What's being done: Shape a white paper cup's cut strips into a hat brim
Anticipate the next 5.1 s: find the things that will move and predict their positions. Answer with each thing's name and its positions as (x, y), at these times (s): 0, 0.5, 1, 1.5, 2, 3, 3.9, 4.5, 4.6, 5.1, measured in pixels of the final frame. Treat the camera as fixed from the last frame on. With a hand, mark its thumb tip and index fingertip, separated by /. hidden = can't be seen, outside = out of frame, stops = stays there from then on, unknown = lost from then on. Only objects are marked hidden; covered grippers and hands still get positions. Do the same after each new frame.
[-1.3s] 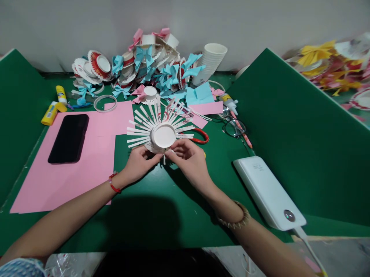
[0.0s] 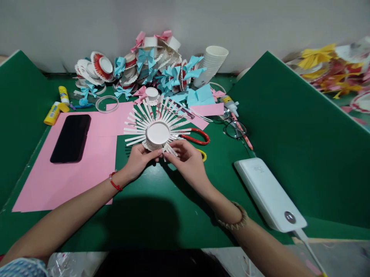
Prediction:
white paper cup with cut strips: (158, 133) (158, 135) (159, 134) (156, 133) (157, 134) (154, 132) (160, 136) (166, 134) (168, 136) (164, 136)
right hand: (164, 154)/(169, 148) (163, 155)/(169, 148) (162, 156)/(169, 149) (167, 156)/(161, 152) (165, 154)/(163, 155) (165, 157)/(161, 154) (167, 154)/(165, 157) (167, 152)/(172, 153) stops

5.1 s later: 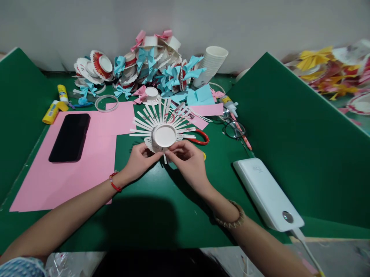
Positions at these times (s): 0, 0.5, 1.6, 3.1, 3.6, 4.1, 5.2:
white paper cup with cut strips: (164, 135) (161, 134) (154, 132) (162, 137) (155, 132) (152, 132) (158, 139)
left hand: (166, 154)/(161, 150) (164, 152)/(159, 152) (161, 148)/(157, 153) (162, 154)/(159, 155) (160, 149)/(156, 155) (159, 151)/(158, 153) (157, 153)/(159, 147)
right hand: (166, 151)/(172, 150) (162, 155)/(170, 149) (165, 155)/(161, 155) (168, 151)/(168, 153) (167, 154)/(163, 154) (169, 155)/(162, 157) (164, 153)/(162, 153)

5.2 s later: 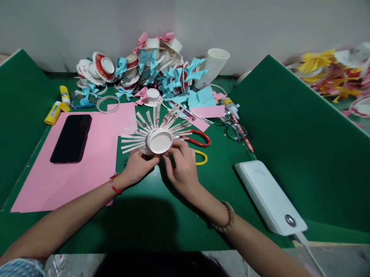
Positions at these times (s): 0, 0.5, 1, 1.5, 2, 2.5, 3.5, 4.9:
white paper cup with cut strips: (160, 140) (160, 141) (163, 133) (163, 132) (160, 133) (162, 135) (158, 137) (162, 137)
left hand: (159, 154)/(160, 148) (159, 156)/(160, 148) (165, 155)/(161, 156) (162, 152)/(160, 155) (162, 153)/(158, 155) (164, 155)/(159, 156) (162, 152)/(156, 156) (166, 157)/(161, 154)
right hand: (166, 154)/(163, 154) (165, 155)/(165, 156) (167, 151)/(170, 151) (168, 150)/(170, 151) (166, 154)/(164, 157) (166, 155)/(165, 155) (164, 154)/(163, 159) (166, 154)/(170, 155)

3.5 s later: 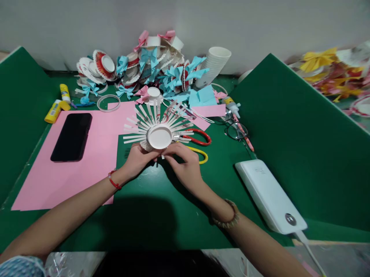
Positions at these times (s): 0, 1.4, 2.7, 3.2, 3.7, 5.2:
white paper cup with cut strips: (159, 136) (163, 136) (160, 134) (157, 134) (152, 130) (154, 132)
right hand: (165, 153)/(163, 158) (166, 153)/(170, 154) (165, 152)/(169, 146) (167, 151)/(166, 152) (163, 154)/(159, 154) (167, 152)/(162, 154)

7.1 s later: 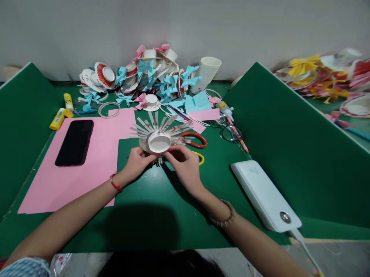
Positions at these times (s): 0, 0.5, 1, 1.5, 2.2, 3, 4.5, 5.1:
white paper cup with cut strips: (159, 142) (157, 136) (154, 135) (154, 135) (159, 139) (159, 137) (160, 139) (162, 140)
right hand: (164, 152)/(167, 151) (163, 155)/(167, 154) (163, 158)/(159, 157) (163, 157)/(158, 156) (164, 154)/(163, 157) (165, 155)/(164, 159) (165, 156)/(164, 159) (163, 156)/(169, 156)

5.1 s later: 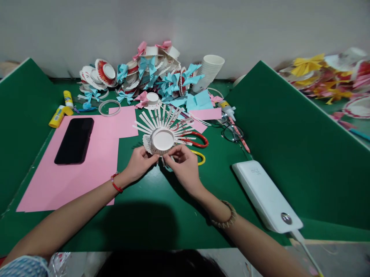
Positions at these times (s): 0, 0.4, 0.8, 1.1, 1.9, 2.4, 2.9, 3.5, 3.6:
white paper cup with cut strips: (162, 139) (165, 137) (163, 137) (164, 136) (160, 137) (157, 136) stops
left hand: (161, 156)/(157, 157) (165, 156)/(160, 158) (163, 155)/(160, 153) (165, 156)/(160, 156) (163, 154)/(160, 152) (162, 153)/(156, 156) (162, 151)/(157, 155) (159, 149)/(154, 153) (159, 148)/(154, 153)
right hand: (164, 155)/(170, 156) (163, 155)/(172, 150) (162, 155)/(170, 149) (164, 154)/(170, 151) (161, 156)/(166, 151) (165, 155)/(164, 156) (164, 156)/(159, 156) stops

